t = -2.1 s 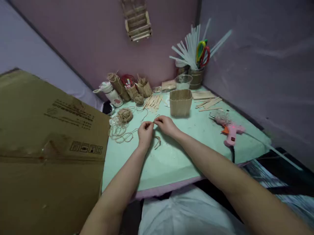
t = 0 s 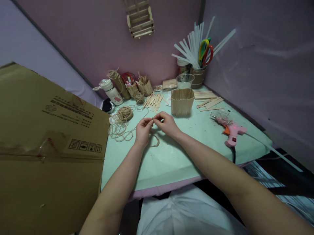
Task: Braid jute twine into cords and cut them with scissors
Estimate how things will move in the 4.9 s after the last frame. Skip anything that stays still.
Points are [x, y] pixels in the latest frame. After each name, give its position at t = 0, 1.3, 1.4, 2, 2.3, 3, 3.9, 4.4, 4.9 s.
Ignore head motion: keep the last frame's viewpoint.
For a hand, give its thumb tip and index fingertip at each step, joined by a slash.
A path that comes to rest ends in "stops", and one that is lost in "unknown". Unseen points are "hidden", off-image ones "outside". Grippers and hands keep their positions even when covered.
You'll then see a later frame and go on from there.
braided jute twine cord: [154, 134] [158, 136] [157, 136] [160, 136] [161, 137] [156, 134] stops
left hand: [154, 121]/[152, 120] [159, 122]/[160, 124] [157, 121]/[159, 124] [164, 125]/[165, 125] [165, 126]/[167, 127] [154, 121]/[155, 120] [155, 121]/[157, 122] stops
right hand: [155, 120]/[154, 120] [159, 109]/[160, 115] [161, 107]/[160, 116] [156, 115]/[159, 119] [158, 112]/[161, 117] [158, 120]/[152, 115] [156, 118]/[156, 119] stops

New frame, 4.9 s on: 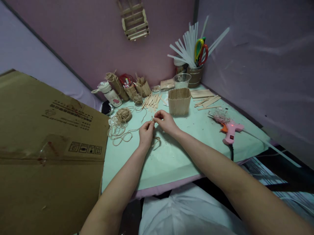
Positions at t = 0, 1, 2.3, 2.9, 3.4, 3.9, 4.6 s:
left hand: [154, 122]/[156, 124] [154, 121]/[152, 121] [152, 122]/[151, 121] [154, 122]/[154, 123] [155, 123]/[156, 125] [161, 126]/[162, 129] [158, 123]/[161, 125]
right hand: [154, 119]/[155, 117] [155, 118]/[155, 115] [154, 121]/[154, 122] [154, 119]/[154, 120] [154, 118]/[155, 120] [159, 113]/[160, 115] [152, 115]/[154, 121]

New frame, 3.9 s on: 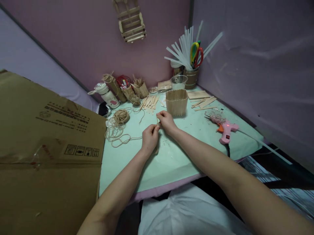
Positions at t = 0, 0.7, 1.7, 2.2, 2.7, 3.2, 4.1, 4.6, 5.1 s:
braided jute twine cord: [158, 137] [156, 137] [156, 138] [152, 138] [152, 139] [154, 140] [153, 140] [157, 139] [156, 137]
left hand: [159, 126]/[161, 130] [157, 124]/[160, 126] [156, 124]/[158, 123] [151, 123]/[153, 123] [150, 123]/[153, 124] [153, 124]/[157, 124] [154, 122]/[155, 124] [154, 123]/[155, 124] [150, 124]/[152, 124]
right hand: [157, 114]/[159, 116] [151, 116]/[152, 122] [159, 116]/[157, 114] [152, 122]/[149, 123] [151, 121]/[151, 123] [151, 118]/[153, 121] [153, 119]/[154, 116] [153, 120]/[155, 118] [152, 121]/[151, 119]

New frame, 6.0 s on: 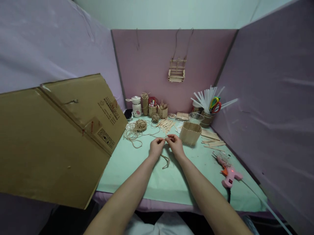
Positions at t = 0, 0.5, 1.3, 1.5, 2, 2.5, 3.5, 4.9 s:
left hand: [165, 140]/[165, 140] [165, 140]/[165, 140] [165, 139]/[165, 139] [164, 139]/[164, 139] [165, 139]/[163, 139] [166, 141]/[166, 144] [168, 141]/[169, 143] [172, 143]/[173, 144]
right hand: [166, 138]/[168, 136] [166, 138]/[167, 136] [166, 138]/[165, 139] [166, 139]/[166, 141] [165, 139]/[165, 139] [166, 138]/[166, 139] [173, 134]/[174, 137] [168, 135]/[170, 138]

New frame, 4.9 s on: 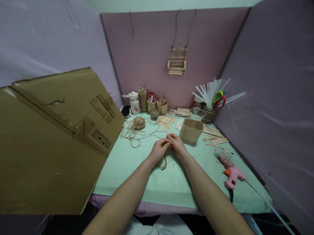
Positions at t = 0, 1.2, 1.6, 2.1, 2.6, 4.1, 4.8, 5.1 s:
braided jute twine cord: [165, 157] [163, 147] [163, 139] [163, 139] [165, 140] [163, 146] stops
left hand: [171, 143]/[172, 144] [165, 133]/[166, 133] [164, 127]/[167, 128] [162, 134]/[164, 135] [163, 133]/[165, 135] [164, 133]/[166, 136] [164, 133]/[163, 133] [164, 131]/[163, 132]
right hand: [167, 135]/[169, 137] [172, 134]/[169, 127] [167, 124]/[166, 126] [166, 133]/[164, 133] [167, 132]/[165, 133] [166, 129]/[168, 128] stops

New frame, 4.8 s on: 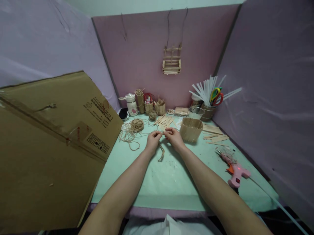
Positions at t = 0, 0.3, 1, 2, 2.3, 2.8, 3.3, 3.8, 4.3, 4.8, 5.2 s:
braided jute twine cord: [161, 147] [161, 146] [161, 147] [164, 143] [165, 142] [163, 136] [168, 148] [168, 133] [172, 144] [169, 146] [169, 148]
left hand: [162, 134]/[162, 135] [162, 133]/[162, 133] [161, 133]/[160, 133] [166, 130]/[166, 131] [166, 132]/[166, 132] [164, 136]/[165, 139] [171, 132]/[172, 134] [169, 134]/[170, 136] [170, 132]/[170, 134] [168, 134]/[168, 133] [168, 135]/[168, 136]
right hand: [163, 133]/[166, 130] [164, 132]/[166, 131] [162, 132]/[163, 133] [165, 127]/[165, 130] [167, 128]/[167, 132] [166, 134]/[164, 133] [171, 128]/[171, 131] [169, 133]/[167, 132] [170, 128]/[170, 130] [168, 129]/[168, 132] [168, 130]/[169, 133]

